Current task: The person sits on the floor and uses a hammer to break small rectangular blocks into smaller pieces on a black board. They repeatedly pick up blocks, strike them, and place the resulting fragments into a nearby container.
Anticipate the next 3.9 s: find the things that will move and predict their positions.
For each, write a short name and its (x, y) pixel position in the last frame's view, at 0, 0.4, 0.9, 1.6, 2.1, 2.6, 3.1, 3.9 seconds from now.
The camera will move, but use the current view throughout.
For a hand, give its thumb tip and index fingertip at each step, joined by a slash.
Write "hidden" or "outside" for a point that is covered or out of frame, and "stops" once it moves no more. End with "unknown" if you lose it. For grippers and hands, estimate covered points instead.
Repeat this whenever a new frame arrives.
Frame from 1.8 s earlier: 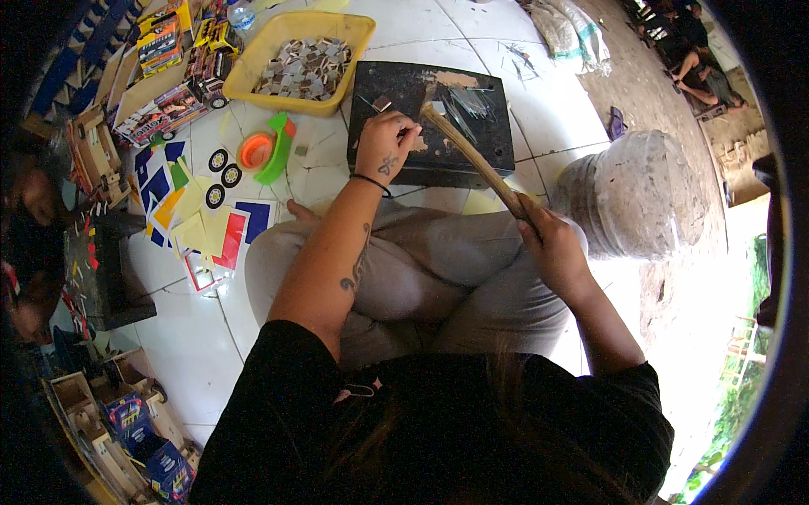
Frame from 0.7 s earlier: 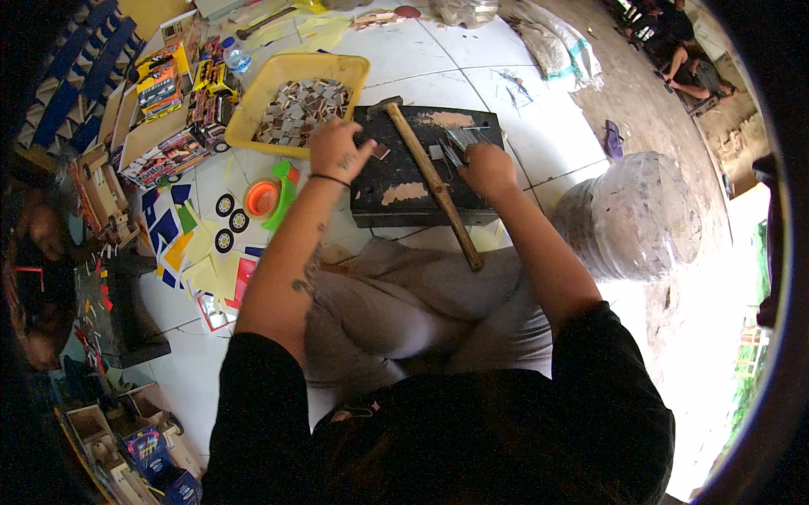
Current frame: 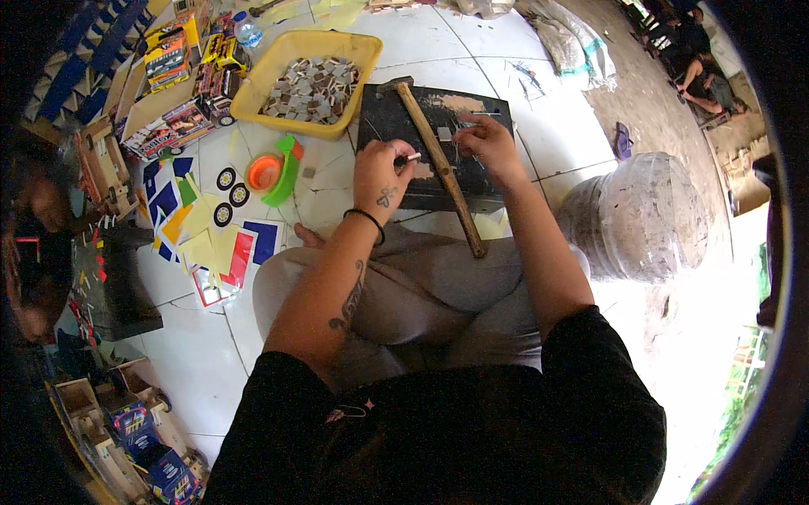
left hand: (411, 163)/(408, 153) (416, 161)/(412, 154) (417, 162)/(410, 150) (417, 161)/(410, 151) (427, 171)/(421, 158) (416, 158)/(409, 149) stops
right hand: (458, 135)/(457, 133) (427, 140)/(433, 137) (426, 143)/(432, 139) (423, 144)/(427, 140) (447, 125)/(447, 120) (427, 138)/(427, 131) stops

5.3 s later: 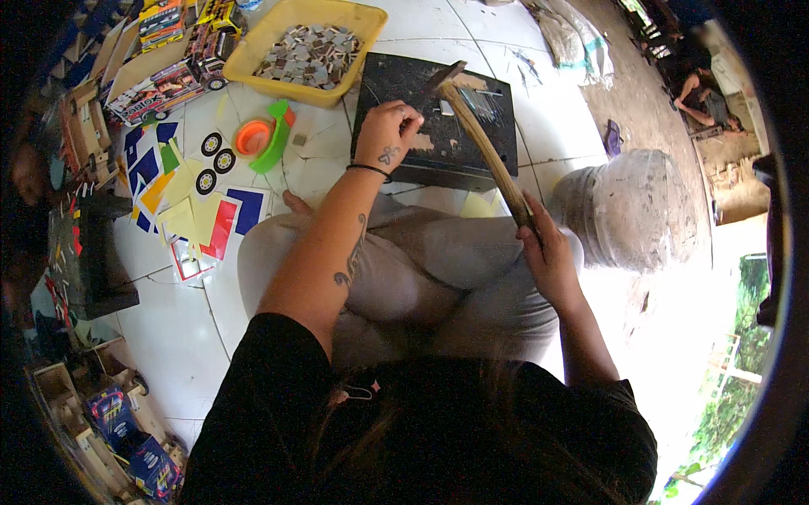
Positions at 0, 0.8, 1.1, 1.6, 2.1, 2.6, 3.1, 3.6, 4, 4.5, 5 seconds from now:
hammer with wooden handle: (483, 145) (487, 152) (490, 137) (490, 135) (438, 126) stops
small grey square block: (446, 107) (446, 107) (446, 107) (446, 107) (446, 107) (447, 106) (402, 127) (412, 128) (413, 127) (412, 128) hidden
left hand: (420, 120)/(415, 120) (418, 119)/(414, 118) (420, 121)/(414, 120) (417, 120)/(412, 119) (340, 38)/(314, 27) (445, 116)/(442, 101) (402, 135)/(396, 128) (411, 134)/(404, 125) (410, 134)/(402, 126) (412, 133)/(402, 126) (417, 126)/(409, 123)
right hand: (521, 230)/(523, 195) (536, 237)/(535, 188) (534, 240)/(532, 194) (519, 216)/(520, 172) (463, 150)/(468, 130) (484, 93)/(484, 91) (484, 89)/(481, 84) (433, 115)/(435, 109) (424, 116)/(428, 110) (423, 116)/(425, 109) (419, 117)/(421, 106)

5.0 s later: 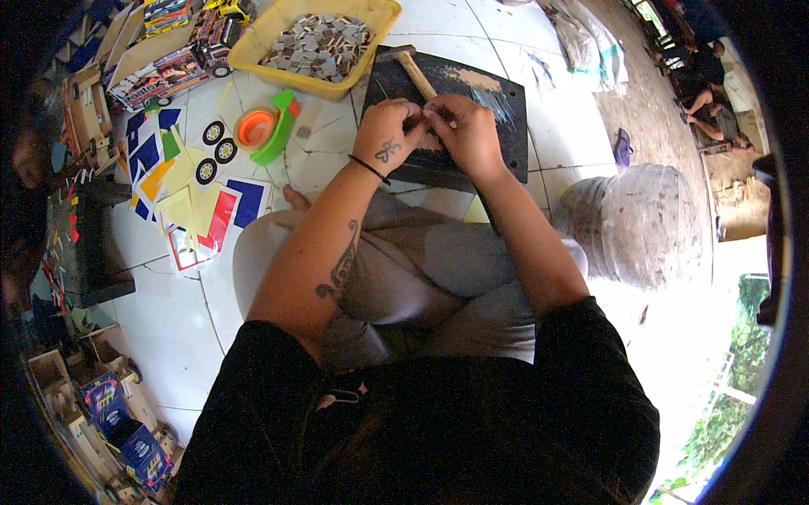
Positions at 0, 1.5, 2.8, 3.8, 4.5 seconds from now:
hammer with wooden handle: (445, 128) (505, 159) (485, 186) (467, 122) (454, 179)
large clear plastic jug of blocks: (633, 226) (633, 226) (633, 226) (633, 226) (638, 249)
left hand: (427, 125)/(418, 122) (426, 124)/(419, 125) (427, 124)/(420, 124) (313, 92)/(313, 87) (492, 287)/(530, 237)
right hand: (429, 117)/(432, 105) (530, 266)/(541, 222) (522, 267)/(527, 224) (495, 172)/(521, 138) (620, 271)/(631, 281)

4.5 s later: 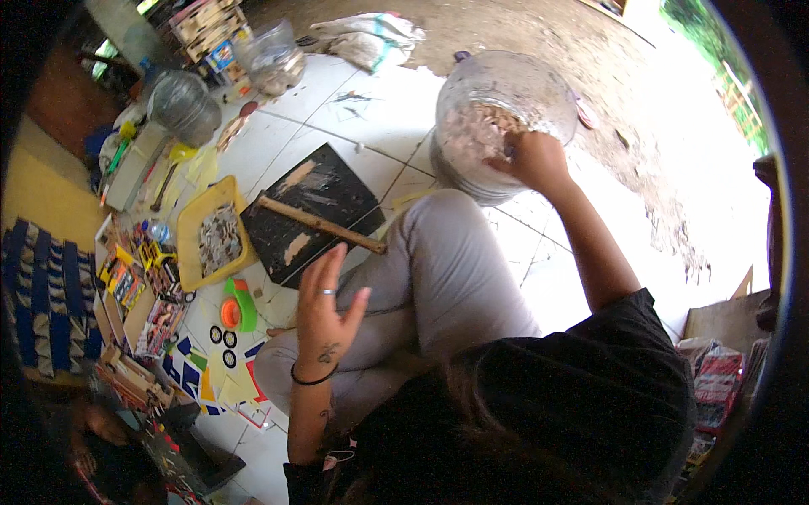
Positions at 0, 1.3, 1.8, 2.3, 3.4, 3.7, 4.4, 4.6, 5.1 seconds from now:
large clear plastic jug of blocks: (503, 126) (510, 179) (513, 184) (513, 185) (511, 186) (511, 186) (510, 170) (503, 167) (502, 181)
pair of small grey square blocks: hidden hidden hidden hidden hidden hidden (336, 195) (316, 197) (290, 214)
left hand: (362, 291)/(339, 248) (504, 254)/(498, 253) (503, 257)/(496, 255) (501, 258)/(496, 256) (504, 259)/(501, 255) (504, 261)/(498, 257) (527, 263)/(533, 250) (530, 269)/(538, 254) (515, 260)/(511, 257)
right hand: (488, 165)/(513, 155) (467, 201)/(455, 178) (474, 159)/(495, 132) (502, 177)/(494, 169) (513, 174)/(518, 169) (509, 154)/(502, 166) (313, 195)/(321, 197) (295, 195)/(301, 196) (495, 203)/(483, 216)

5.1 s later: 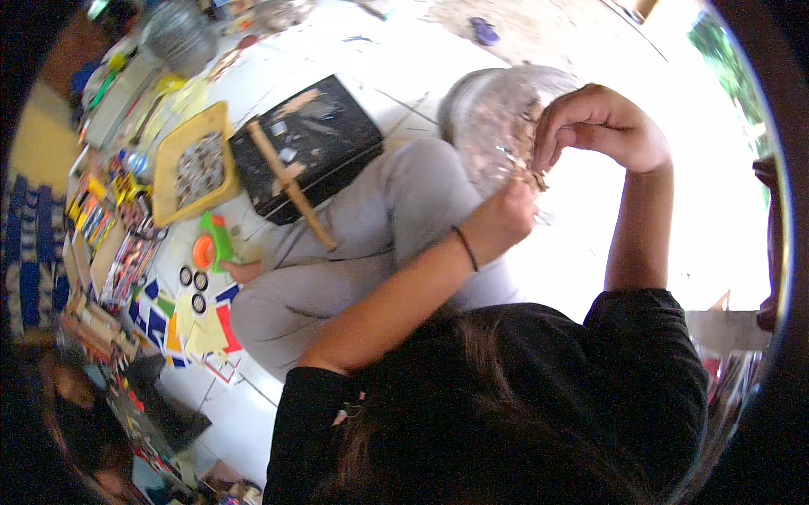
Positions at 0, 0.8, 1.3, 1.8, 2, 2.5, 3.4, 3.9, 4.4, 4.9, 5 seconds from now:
large clear plastic jug of blocks: (521, 136) (542, 140) (540, 134) (539, 137) (542, 138) (539, 138) (538, 138) (537, 137) (543, 143) stops
right hand: (545, 138)/(525, 152) (478, 153)/(464, 139) (457, 119)/(471, 99) (511, 119)/(515, 113) (515, 114)/(516, 111) (503, 97)/(505, 98) (509, 104)/(516, 107) (572, 106)/(519, 93) (541, 180)/(543, 170) (527, 215)/(531, 202) (529, 217)/(535, 203)

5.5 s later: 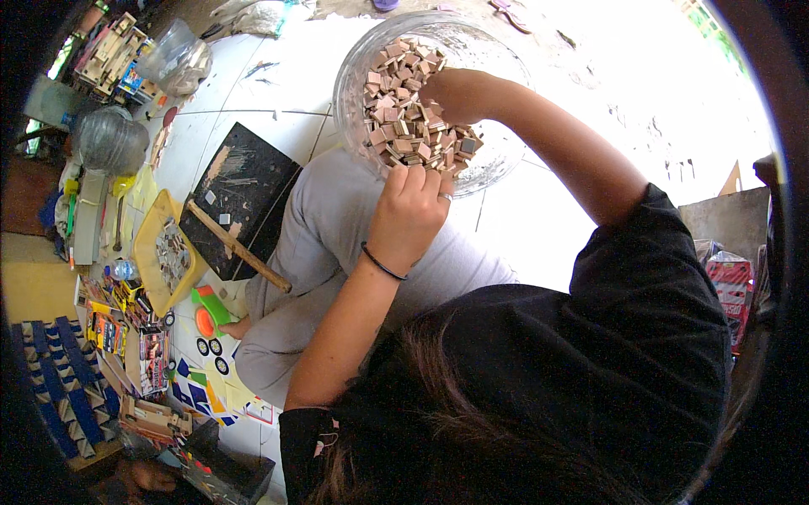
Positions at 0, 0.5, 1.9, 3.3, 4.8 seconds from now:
hammer with wooden handle: (234, 245) (234, 245) (234, 245) (224, 241) (176, 238)
large clear plastic jug of blocks: (434, 104) (435, 106) (432, 100) (359, 54) (359, 54)
handful of small brown blocks: hidden hidden hidden (240, 90) (197, 228)
left hand: (440, 192)/(434, 192) (440, 196)/(434, 193) (443, 187)/(437, 188) (248, 234)/(238, 249) (226, 243)/(224, 241)
right hand: (450, 115)/(433, 103) (417, 107)/(420, 105) (418, 147)/(411, 129) (223, 75)/(214, 85) (207, 235)/(213, 228)

